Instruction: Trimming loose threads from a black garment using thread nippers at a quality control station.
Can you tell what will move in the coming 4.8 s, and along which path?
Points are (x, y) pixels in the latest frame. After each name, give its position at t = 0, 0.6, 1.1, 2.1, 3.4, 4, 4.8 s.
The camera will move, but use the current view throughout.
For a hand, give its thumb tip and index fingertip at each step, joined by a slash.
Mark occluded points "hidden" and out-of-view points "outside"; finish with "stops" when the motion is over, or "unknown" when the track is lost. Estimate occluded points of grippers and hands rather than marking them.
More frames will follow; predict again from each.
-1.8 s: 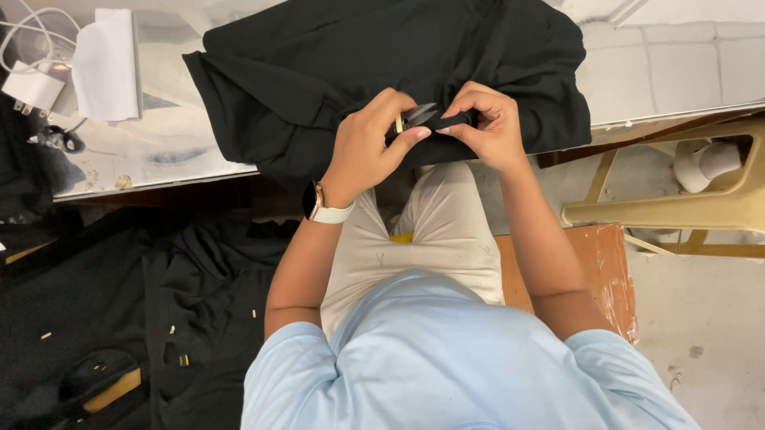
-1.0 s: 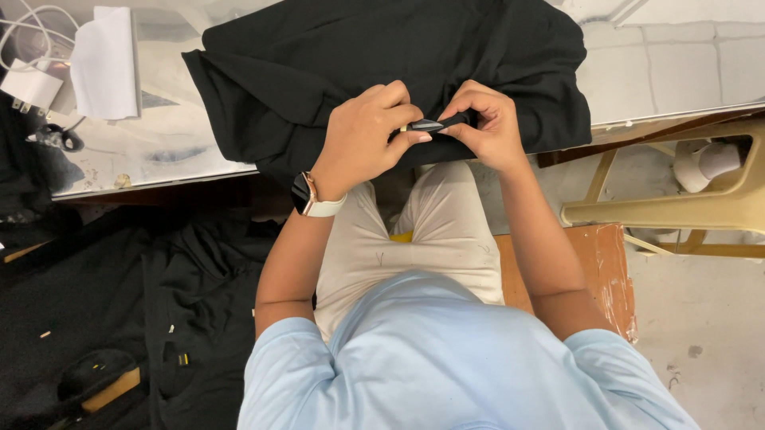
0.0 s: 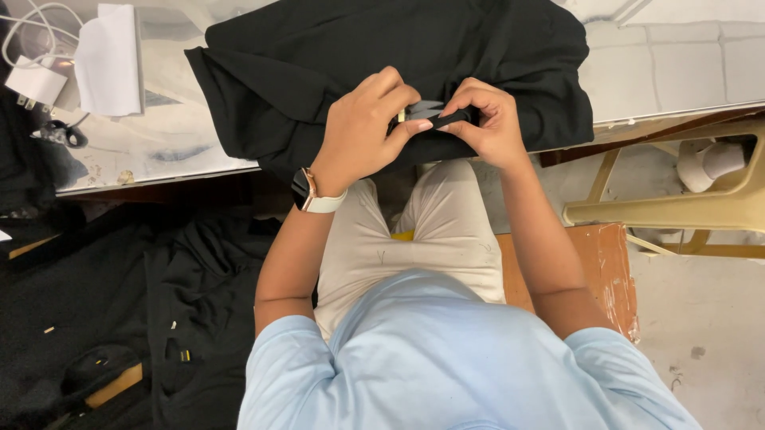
black T-shirt: (392, 69) (392, 81) (388, 79) (397, 89) (387, 95) (397, 79) (405, 89)
thread nippers: (415, 112) (460, 191) (464, 190) (385, 54) (409, 180) (397, 187) (378, 197)
left hand: (431, 120)/(412, 108) (455, 168)/(449, 176) (448, 160)/(444, 178) (401, 47)/(381, 70) (427, 193)/(418, 181) (473, 182)/(496, 168) (408, 183)/(415, 167)
right hand: (435, 121)/(444, 117) (500, 86)/(500, 55) (517, 75)/(497, 72) (467, 129)/(446, 135) (523, 95)/(548, 91) (443, 140)/(432, 127) (402, 131)/(372, 126)

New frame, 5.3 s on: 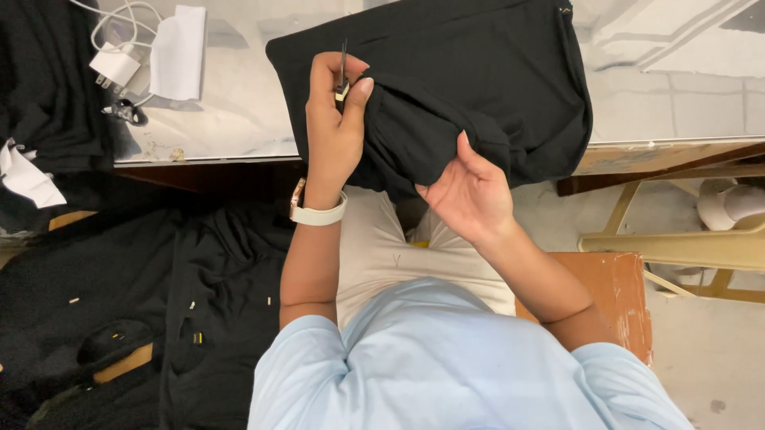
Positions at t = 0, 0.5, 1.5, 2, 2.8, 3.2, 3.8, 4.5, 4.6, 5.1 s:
black T-shirt: (433, 96) (428, 97) (476, 56) (444, 71) (439, 82) (422, 82) (431, 93) (423, 89) stops
thread nippers: (343, 81) (337, 81) outside (515, 68) (467, 36) (396, 36) (279, 59) (435, 108) (431, 110) (385, 65)
left hand: (364, 80)/(361, 70) (361, 83)/(359, 74) outside (501, 70)/(516, 33) (490, 24)/(483, 41) (432, 53)/(395, 62) (302, 57)/(271, 70) (439, 118)/(424, 110) (440, 118)/(421, 111) (403, 82)/(375, 64)
right hand: (461, 132)/(419, 117) (472, 175)/(463, 188) (689, 16)/(698, 8) (648, 10)/(673, 4) outside (542, 43)/(526, 20) (498, 88)/(492, 91) (466, 146)/(463, 156) (476, 165)/(469, 173) (433, 127)/(442, 118)

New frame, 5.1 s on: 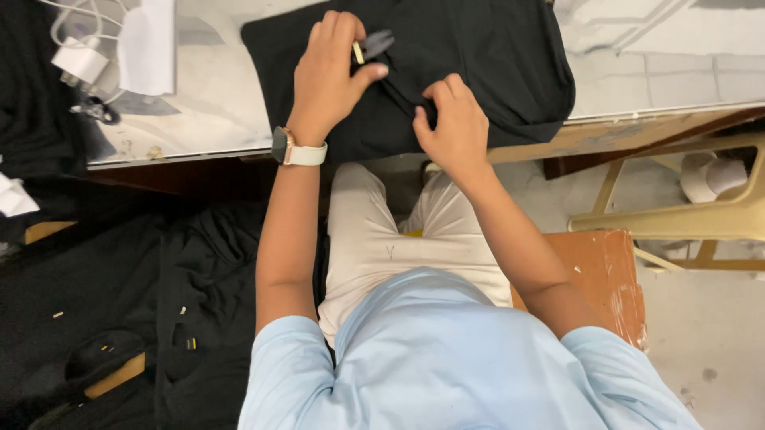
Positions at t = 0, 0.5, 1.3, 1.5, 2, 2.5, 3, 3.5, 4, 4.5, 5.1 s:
black T-shirt: (409, 74) (411, 58) (407, 63) (406, 74) (413, 74) (410, 79) (430, 70) (413, 55) (394, 30) (423, 50) (434, 60)
thread nippers: (368, 48) (383, 87) (352, 102) (365, 117) (385, 118) (417, 157) (229, 124) (252, 32) (183, 5) outside outside
left hand: (387, 65)/(358, 47) (401, 84)/(395, 79) (372, 98)/(370, 64) (375, 113)/(390, 93) (407, 116)/(423, 110) (438, 157)/(460, 144) (246, 96)/(265, 112) (277, 22)/(290, 58) outside outside outside
right hand: (420, 111)/(429, 100) (504, 100)/(501, 99) (528, 103)/(510, 94) (541, 96)/(528, 136) (527, 123)/(483, 119) (502, 121)/(503, 115) (534, 9)/outside outside outside (314, 52)/outside outside

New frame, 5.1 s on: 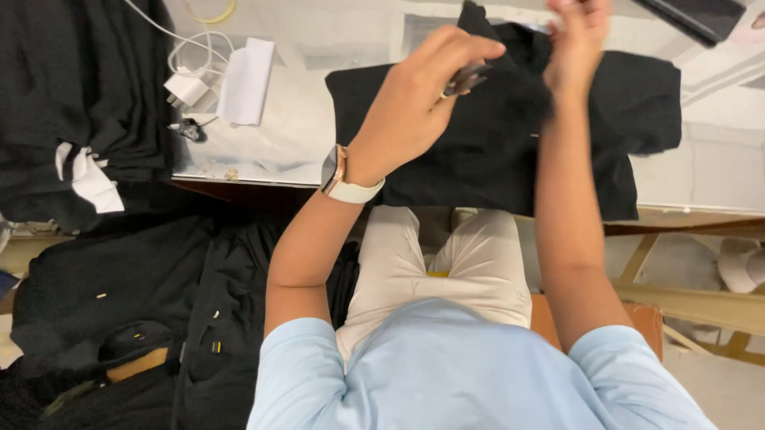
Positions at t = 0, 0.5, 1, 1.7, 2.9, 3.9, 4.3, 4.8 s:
black T-shirt: (496, 125) (500, 127) (495, 136) (489, 142) (495, 134) (499, 144) (490, 132) (503, 180)
thread nippers: (460, 84) (469, 79) (466, 95) (469, 226) (423, 194) (463, 171) (349, 162) (253, 230)
left hand: (441, 87)/(498, 56) (487, 74)/(502, 71) (486, 93)/(504, 93) (488, 223)/(472, 198) (430, 182)/(431, 147) (435, 165)/(456, 142) (363, 160)/(344, 182) (295, 205)/(267, 181)
right hand: outside (512, 175)/(497, 176) (515, 199)/(516, 199) (516, 202)/(510, 201) (565, 188)/(547, 174) (556, 213)/(574, 192) (612, 187)/(627, 197) outside

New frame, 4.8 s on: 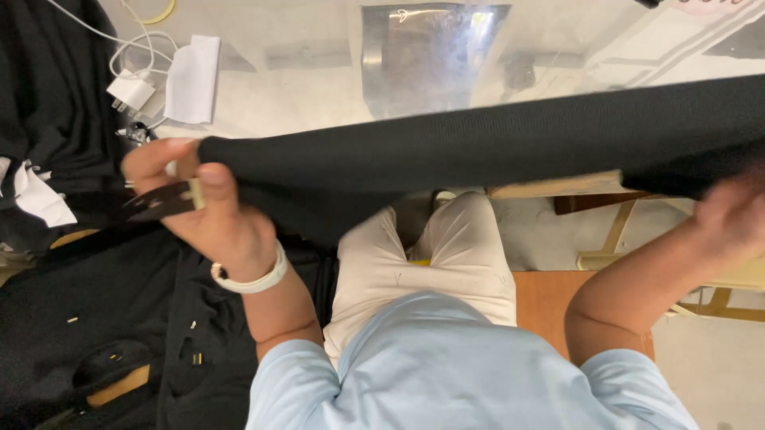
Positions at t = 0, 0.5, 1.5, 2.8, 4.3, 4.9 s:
black T-shirt: (454, 149) (483, 74) (452, 93) (458, 100) (451, 90) (439, 104)
thread nippers: (173, 199) (295, 194) (400, 189) (399, 151) (426, 112) (502, 154)
left hand: (212, 169)/(187, 151) outside (420, 200)/(403, 165) (409, 155)/(393, 155) (432, 117)/(449, 101) (505, 163)/(496, 152)
right hand: outside outside (433, 176)/(438, 176) (433, 139)/(432, 147) (589, 163)/(592, 139) (528, 151)/(532, 137)

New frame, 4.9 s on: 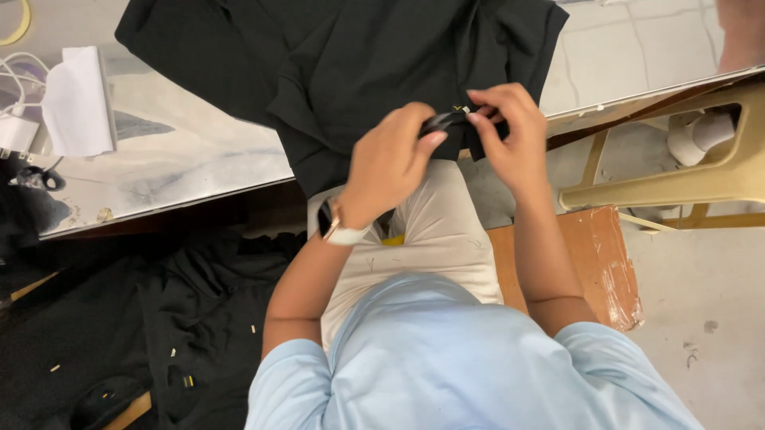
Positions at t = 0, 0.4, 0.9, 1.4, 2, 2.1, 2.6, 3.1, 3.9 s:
thread nippers: (438, 122) (442, 108) (445, 100) (446, 104) (436, 106) (432, 106) (418, 115) stops
left hand: (442, 133)/(432, 120) (449, 118)/(431, 116) (439, 109)/(434, 111) (445, 111)/(438, 107) (447, 113)/(452, 109) (446, 111)/(451, 108) (445, 115)/(448, 112) (443, 112)/(444, 117) (444, 121)/(443, 115)
right hand: (470, 111)/(470, 94) (465, 110)/(461, 105) (478, 98)/(473, 104) (470, 112)/(470, 108) (460, 113)/(464, 101) (451, 113)/(458, 104) (448, 125)/(456, 122) (458, 122)/(459, 126) (453, 127)/(456, 128)

